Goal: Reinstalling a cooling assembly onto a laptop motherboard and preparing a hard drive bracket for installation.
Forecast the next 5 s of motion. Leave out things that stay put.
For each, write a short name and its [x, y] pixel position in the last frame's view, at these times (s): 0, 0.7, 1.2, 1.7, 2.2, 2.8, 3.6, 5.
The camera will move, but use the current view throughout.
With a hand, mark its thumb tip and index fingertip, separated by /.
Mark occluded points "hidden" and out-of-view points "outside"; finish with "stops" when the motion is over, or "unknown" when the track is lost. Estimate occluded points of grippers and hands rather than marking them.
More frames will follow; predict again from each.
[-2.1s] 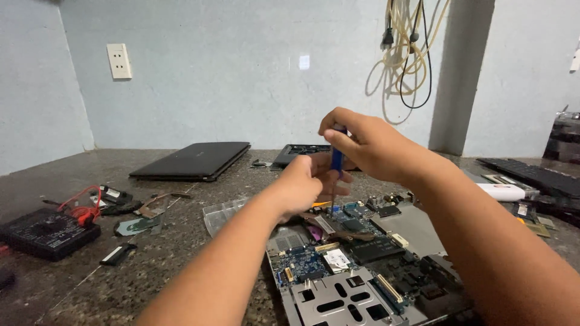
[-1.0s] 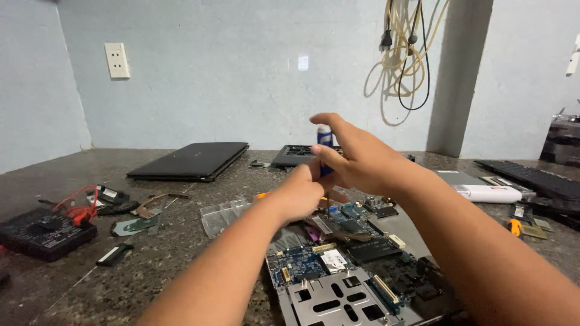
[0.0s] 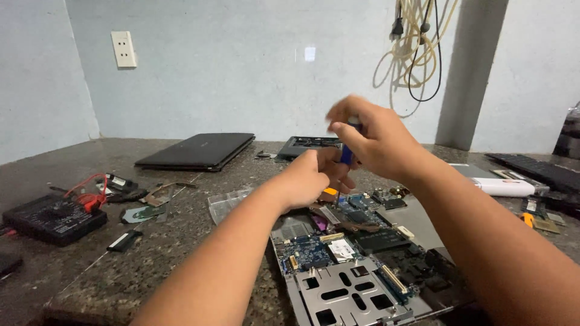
blue-handled screwdriver: [345, 158] [345, 158] [364, 160] [354, 165] [343, 169] [345, 167] [340, 164] [345, 166]
left hand: [346, 167]/[352, 171] [334, 185]/[328, 188] [314, 210]/[306, 206] [316, 216]/[315, 203] [310, 216]/[316, 207] [299, 205]/[310, 207] [300, 204]/[316, 211] [305, 205]/[322, 209]
right hand: [332, 126]/[328, 121] [342, 131]/[349, 133] [365, 152]/[367, 142] [355, 154]/[352, 141] [334, 156]/[341, 153] [343, 149]/[347, 147] [339, 150]/[342, 143] [346, 146]/[344, 142]

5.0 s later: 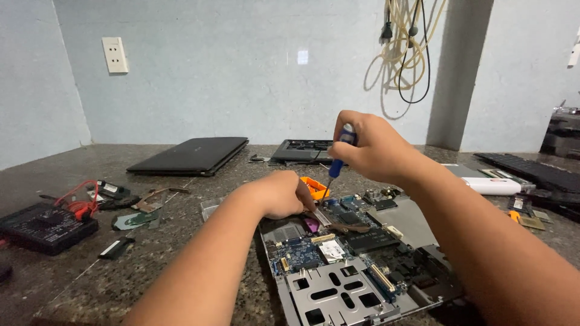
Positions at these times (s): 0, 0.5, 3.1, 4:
blue-handled screwdriver: [336, 167] [330, 168] [484, 204] [449, 206]
left hand: [298, 206]/[315, 210] [296, 207]/[311, 210] outside [208, 194]/[204, 185]
right hand: [336, 147]/[335, 143] [329, 156]/[325, 150] [473, 203]/[483, 206] [460, 208]/[462, 211]

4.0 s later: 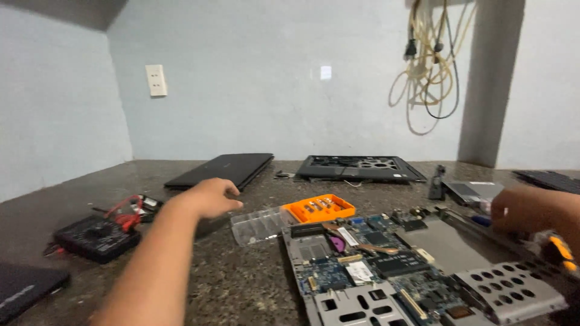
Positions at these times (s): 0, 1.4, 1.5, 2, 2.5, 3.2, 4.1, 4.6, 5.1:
perforated metal bracket with orange ribbon cable: hidden hidden hidden hidden hidden hidden [528, 206] [518, 197] [530, 202]
left hand: [241, 205]/[237, 196] [299, 213]/[305, 211] [297, 216]/[302, 216] [294, 214]/[301, 214] [265, 222]/[278, 209] [262, 227]/[270, 204] stops
right hand: [498, 224]/[500, 228] [531, 182]/[547, 192] [555, 179]/[570, 185] [560, 183]/[578, 194] [536, 215]/[519, 201] outside [522, 191]/[528, 204] [516, 190]/[510, 186] [520, 188]/[524, 193]

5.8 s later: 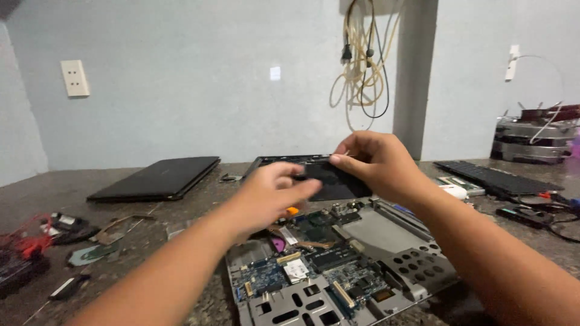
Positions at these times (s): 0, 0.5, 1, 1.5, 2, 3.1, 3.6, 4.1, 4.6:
perforated metal bracket with orange ribbon cable: [339, 177] [324, 177] [335, 161] [334, 164] [336, 163] [322, 164] [314, 165] [313, 166] [296, 177]
flat black plastic card: [333, 181] [306, 180] [283, 169] [283, 169] [282, 171] [302, 193] [328, 175] [352, 158] [349, 157]
left hand: [319, 183]/[302, 172] [303, 188]/[300, 175] [282, 174]/[277, 166] [281, 177]/[276, 165] [281, 178]/[275, 167] [306, 171]/[310, 169] [292, 173]/[294, 169] [299, 184]/[312, 185] [285, 190]/[284, 173]
right hand: [332, 163]/[337, 158] [340, 168]/[337, 171] [361, 149]/[359, 148] [361, 151]/[358, 150] [364, 150]/[359, 149] [326, 190]/[327, 192] [364, 139]/[349, 129] [349, 160]/[349, 159] [353, 154]/[359, 157]

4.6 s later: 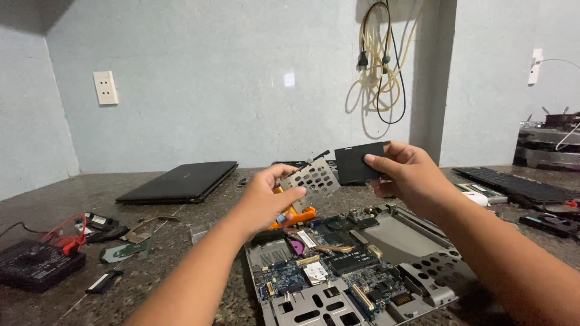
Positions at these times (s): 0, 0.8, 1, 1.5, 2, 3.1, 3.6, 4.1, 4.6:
perforated metal bracket with orange ribbon cable: [310, 182] [306, 169] [307, 169] [310, 174] [312, 174] [314, 168] [311, 168] stops
flat black plastic card: [362, 163] [367, 166] [365, 156] [356, 186] [351, 194] [346, 204] [350, 202] [363, 159] [360, 160]
left hand: [300, 194]/[299, 178] [295, 170]/[278, 166] [294, 169]/[279, 167] [298, 175]/[286, 168] [296, 177]/[285, 169] [297, 169]/[283, 171] [291, 169]/[280, 170] [292, 170]/[280, 171] [297, 174]/[284, 173]
right hand: [367, 159]/[372, 163] [376, 159]/[390, 156] [372, 153]/[380, 134] [357, 182]/[342, 140] [354, 193]/[338, 149] [353, 201]/[346, 129] [356, 203]/[348, 131] [372, 158]/[377, 134] [368, 158]/[374, 137]

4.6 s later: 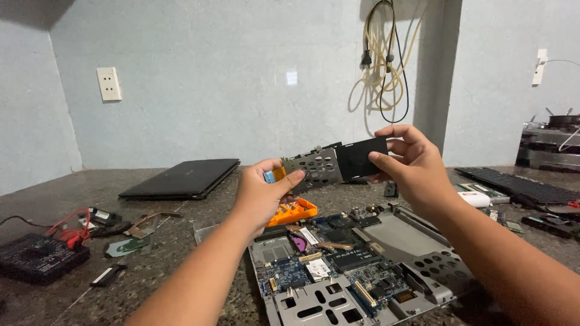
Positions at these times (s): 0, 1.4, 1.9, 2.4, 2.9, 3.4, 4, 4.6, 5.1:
perforated metal bracket with orange ribbon cable: [312, 168] [311, 169] [316, 174] [329, 177] [330, 181] [314, 173] [313, 173] [319, 182] [316, 172]
flat black plastic card: [362, 158] [369, 157] [364, 164] [360, 168] [359, 177] [344, 169] [341, 170] [350, 180] [347, 168]
left hand: [299, 172]/[287, 170] [299, 168]/[289, 168] [303, 177]/[293, 176] [317, 181]/[307, 179] [318, 182]/[306, 177] [303, 176]/[290, 173] [299, 176]/[289, 172] [308, 183]/[297, 175] [304, 175]/[291, 171]
right hand: [371, 157]/[377, 136] [371, 160]/[378, 151] [364, 170]/[360, 154] [358, 171]/[344, 165] [364, 203]/[332, 159] [378, 187]/[343, 146] [370, 184]/[347, 145] [366, 190]/[343, 154] [367, 183]/[353, 135]

